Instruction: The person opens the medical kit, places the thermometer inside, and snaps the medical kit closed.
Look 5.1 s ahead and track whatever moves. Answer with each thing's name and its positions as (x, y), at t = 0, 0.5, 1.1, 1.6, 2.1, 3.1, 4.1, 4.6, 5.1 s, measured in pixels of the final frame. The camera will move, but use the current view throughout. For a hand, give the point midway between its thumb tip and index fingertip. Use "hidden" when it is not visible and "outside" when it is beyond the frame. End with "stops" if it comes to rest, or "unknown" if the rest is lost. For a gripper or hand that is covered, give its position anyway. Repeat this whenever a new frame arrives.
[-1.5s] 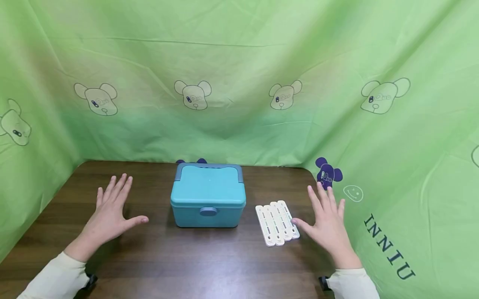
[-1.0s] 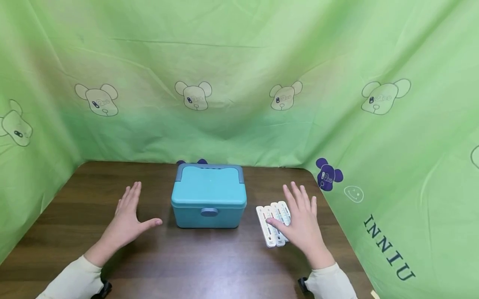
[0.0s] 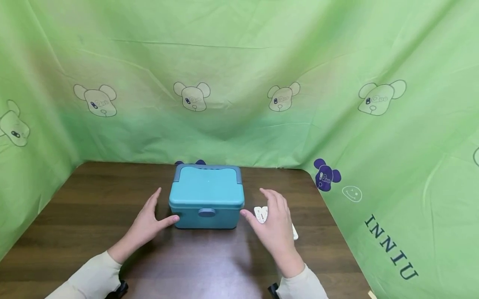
left hand: (181, 201) (189, 201) (194, 201) (196, 200) stops
right hand: (264, 200) (247, 210) (224, 219) (223, 214) (224, 208) (226, 205) (228, 215) (231, 219) (260, 208)

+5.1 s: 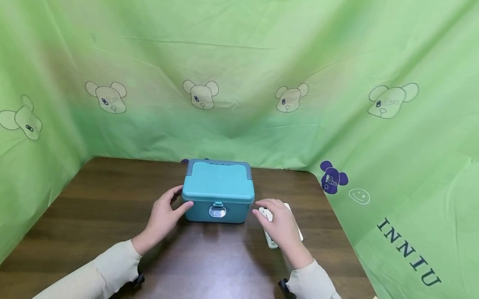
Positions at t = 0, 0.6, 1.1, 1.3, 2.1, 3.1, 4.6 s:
left hand: (202, 194) (201, 190) (200, 181) (200, 173) (203, 149) (206, 158) (206, 161)
right hand: (266, 208) (264, 199) (270, 192) (272, 183) (272, 159) (264, 161) (263, 165)

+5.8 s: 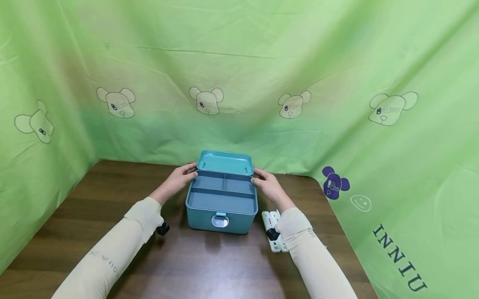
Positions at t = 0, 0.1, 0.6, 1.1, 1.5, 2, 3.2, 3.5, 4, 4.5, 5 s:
white thermometer case: (294, 224) (294, 224) (294, 224) (294, 224) (294, 224) (296, 225) (302, 206) (298, 192) (282, 184) (263, 193) (250, 196)
left hand: (210, 167) (209, 167) (205, 179) (208, 194) stops
right hand: (266, 173) (267, 173) (286, 179) (303, 207) (309, 225) (310, 237) (324, 218) (321, 202) (308, 188) (290, 193) (276, 194)

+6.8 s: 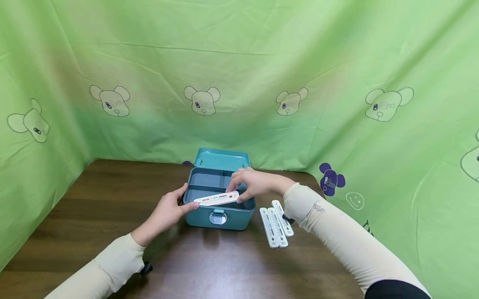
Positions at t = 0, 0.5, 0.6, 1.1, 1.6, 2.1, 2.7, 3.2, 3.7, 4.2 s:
right hand: (244, 198) (237, 199) (237, 199) (238, 203) (238, 205) (239, 203) (265, 189) (280, 200) (297, 213) (302, 225)

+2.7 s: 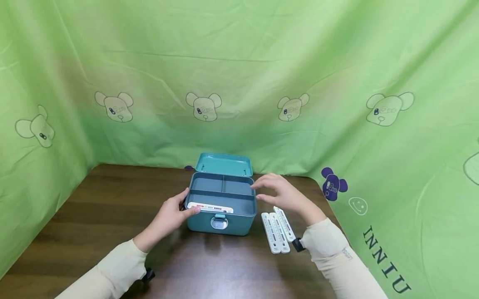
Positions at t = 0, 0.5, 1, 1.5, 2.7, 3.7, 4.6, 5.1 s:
white thermometer case: (285, 224) (285, 224) (285, 224) (285, 225) (288, 219) (291, 192) (265, 185) (249, 192)
right hand: (266, 194) (282, 205) (299, 217) (304, 230) (307, 235) (317, 202) (293, 184) (277, 183)

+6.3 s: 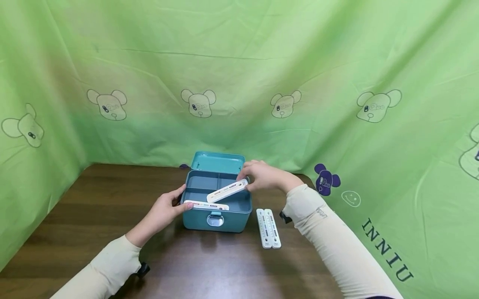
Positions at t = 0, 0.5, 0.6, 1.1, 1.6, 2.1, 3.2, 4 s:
white thermometer case: (228, 191) (216, 194) (214, 193) (207, 195) stops
right hand: (254, 185) (243, 191) (242, 191) (235, 195) (234, 195) (235, 199) (237, 198) (269, 192)

